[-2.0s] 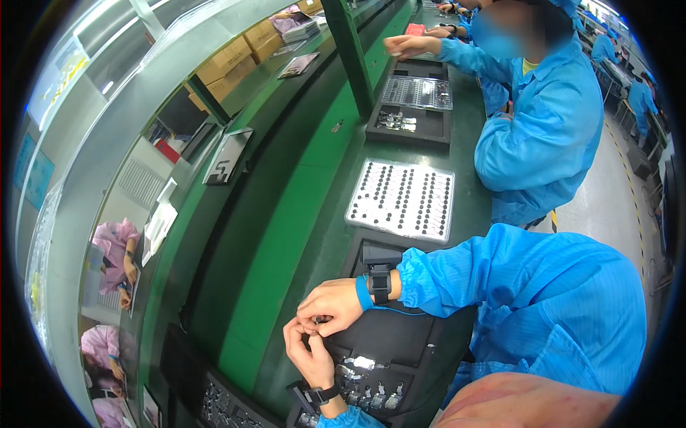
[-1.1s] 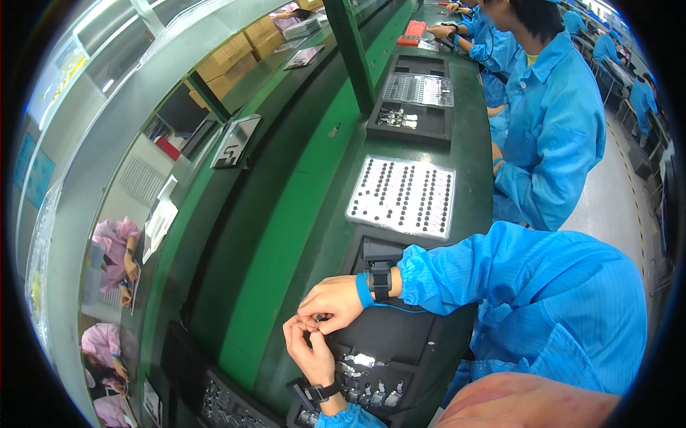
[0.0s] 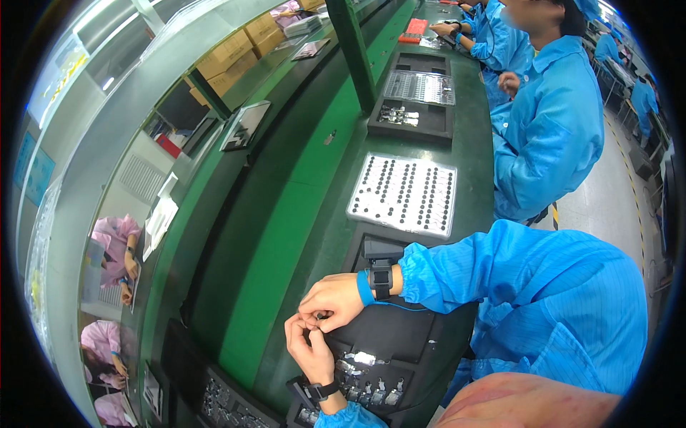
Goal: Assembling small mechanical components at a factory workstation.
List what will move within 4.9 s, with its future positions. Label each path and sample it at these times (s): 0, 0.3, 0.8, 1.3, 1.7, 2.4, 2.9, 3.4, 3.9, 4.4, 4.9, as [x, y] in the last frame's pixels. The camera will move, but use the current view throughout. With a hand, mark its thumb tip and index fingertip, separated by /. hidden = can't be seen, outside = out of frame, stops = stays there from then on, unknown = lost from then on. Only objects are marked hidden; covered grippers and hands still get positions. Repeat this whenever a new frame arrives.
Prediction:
small black disc with wires: [322, 315] [321, 323] [322, 303] [324, 301] [323, 301] [321, 303] [321, 299] [324, 292] [326, 288] [323, 297] [323, 305]
left hand: [311, 326]/[314, 326] [311, 331]/[314, 329] [319, 317]/[313, 317] [320, 317]/[314, 316] [318, 322]/[316, 322] [316, 319]/[313, 319] [314, 315]/[310, 315] [319, 311]/[313, 311] [323, 308]/[320, 312] [320, 313]/[314, 315] [318, 320]/[315, 321]
right hand: [320, 327]/[321, 320] [319, 335]/[317, 327] [324, 313]/[320, 307] [324, 315]/[319, 309] [325, 312]/[322, 308] [323, 312]/[318, 309] [320, 309]/[318, 303] [324, 304]/[319, 297] [325, 300]/[324, 292] [324, 309]/[319, 305] [323, 319]/[318, 312]

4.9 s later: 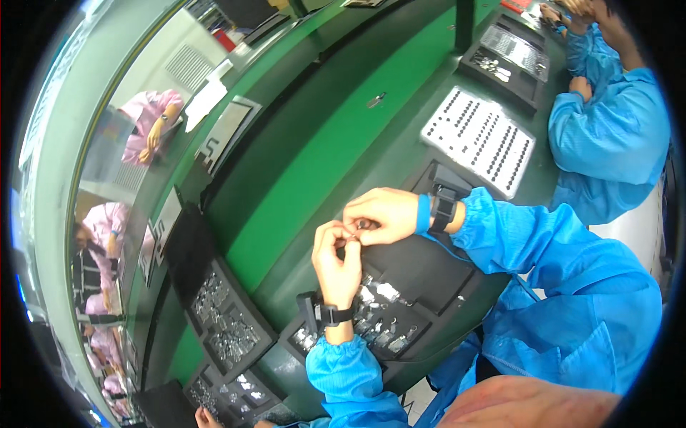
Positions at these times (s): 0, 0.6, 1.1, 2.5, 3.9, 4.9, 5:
right hand: [359, 239]/[356, 229] [360, 241]/[359, 234] [357, 238]/[357, 230] [370, 228]/[368, 221] [364, 234]/[361, 227] [356, 239]/[355, 232] [357, 234]/[357, 226]

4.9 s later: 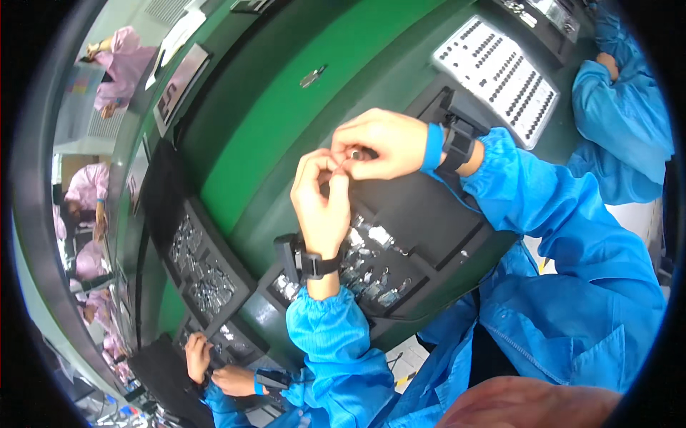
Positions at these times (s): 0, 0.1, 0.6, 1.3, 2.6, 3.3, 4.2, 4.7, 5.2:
small silver circuit module: [312, 77] [312, 77] [312, 77] [292, 94] [326, 168] [330, 168] [336, 155] [338, 155] [344, 162]
small black disc with wires: [357, 154] [361, 148] hidden hidden [352, 143] [355, 143] [364, 126] hidden hidden
left hand: [341, 168]/[337, 167] [343, 162]/[339, 161] [317, 138]/[313, 140] [291, 102]/[282, 97] [333, 169]/[325, 157] [337, 172]/[327, 159] [341, 159]/[336, 152] [343, 156]/[341, 148] [346, 162]/[345, 153]
right hand: [349, 166]/[348, 157] [350, 159]/[351, 150] [358, 53]/[358, 61] [336, 83]/[332, 84] [347, 153]/[346, 147] [349, 158]/[350, 148] [356, 136]/[358, 132] [362, 132]/[360, 130] [364, 143]/[366, 141]

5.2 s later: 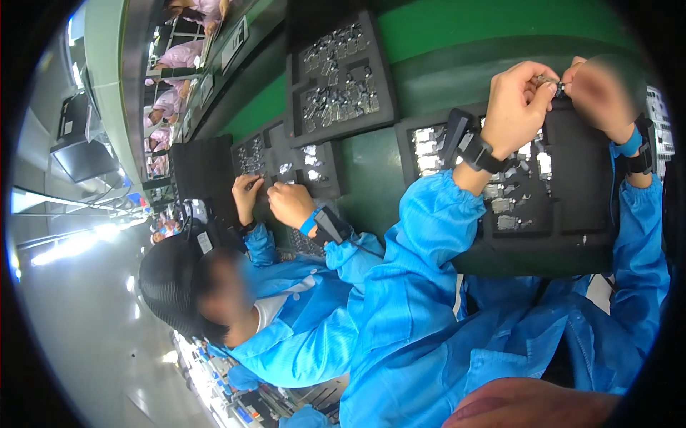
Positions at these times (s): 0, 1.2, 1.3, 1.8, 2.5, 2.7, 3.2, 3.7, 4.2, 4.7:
small silver circuit module: [551, 85] [523, 70] [519, 70] [507, 126] [508, 184] [516, 184] hidden hidden hidden hidden
small silver circuit module: [590, 13] [590, 13] [590, 13] [590, 13] [590, 13] [590, 13] [590, 13] [590, 13] [590, 13] outside
left hand: [549, 86]/[551, 79] [533, 69]/[526, 45] [516, 67]/[508, 43] [508, 121]/[504, 90] [514, 192]/[516, 179] [515, 196]/[517, 183] [543, 141]/[547, 134] [546, 39]/[550, 24] [569, 16]/[560, 0] [542, 5]/outside
right hand: [568, 86]/[569, 87] [576, 52]/[570, 49] [564, 47]/[559, 43] [555, 43]/[549, 41] [552, 48]/[546, 45] [551, 49]/[546, 44] [553, 53]/[550, 49] [553, 58]/[549, 52] [557, 78]/[574, 95] [555, 70]/[568, 88]

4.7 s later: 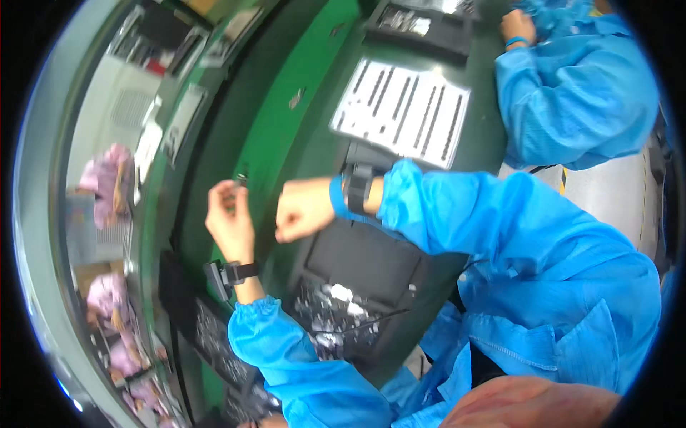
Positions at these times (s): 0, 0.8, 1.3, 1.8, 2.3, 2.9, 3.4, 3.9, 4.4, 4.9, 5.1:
small silver circuit module: [240, 184] [269, 261] [274, 253] [274, 253] [273, 255] [280, 240] [271, 246] [275, 246] [275, 249] [282, 250] [282, 248]
small black disc with wires: hidden hidden hidden [364, 68] hidden hidden [278, 228] [280, 237] [278, 233] [292, 227] [294, 227]
left hand: [247, 186]/[238, 181] [270, 267]/[266, 260] [275, 257]/[273, 251] [276, 257]/[272, 250] [280, 257]/[273, 249] [281, 243]/[276, 238] [282, 254]/[278, 246] [285, 247]/[279, 245] [282, 250]/[278, 242] [289, 250]/[280, 238] [290, 248]/[280, 235]
right hand: [283, 234]/[306, 221] [282, 211]/[309, 198] [376, 90]/[370, 83] [373, 74]/[365, 66] [361, 82]/[346, 76] [278, 188]/[268, 189] [285, 223]/[272, 216] [291, 236]/[276, 232] [293, 232]/[273, 225] stops

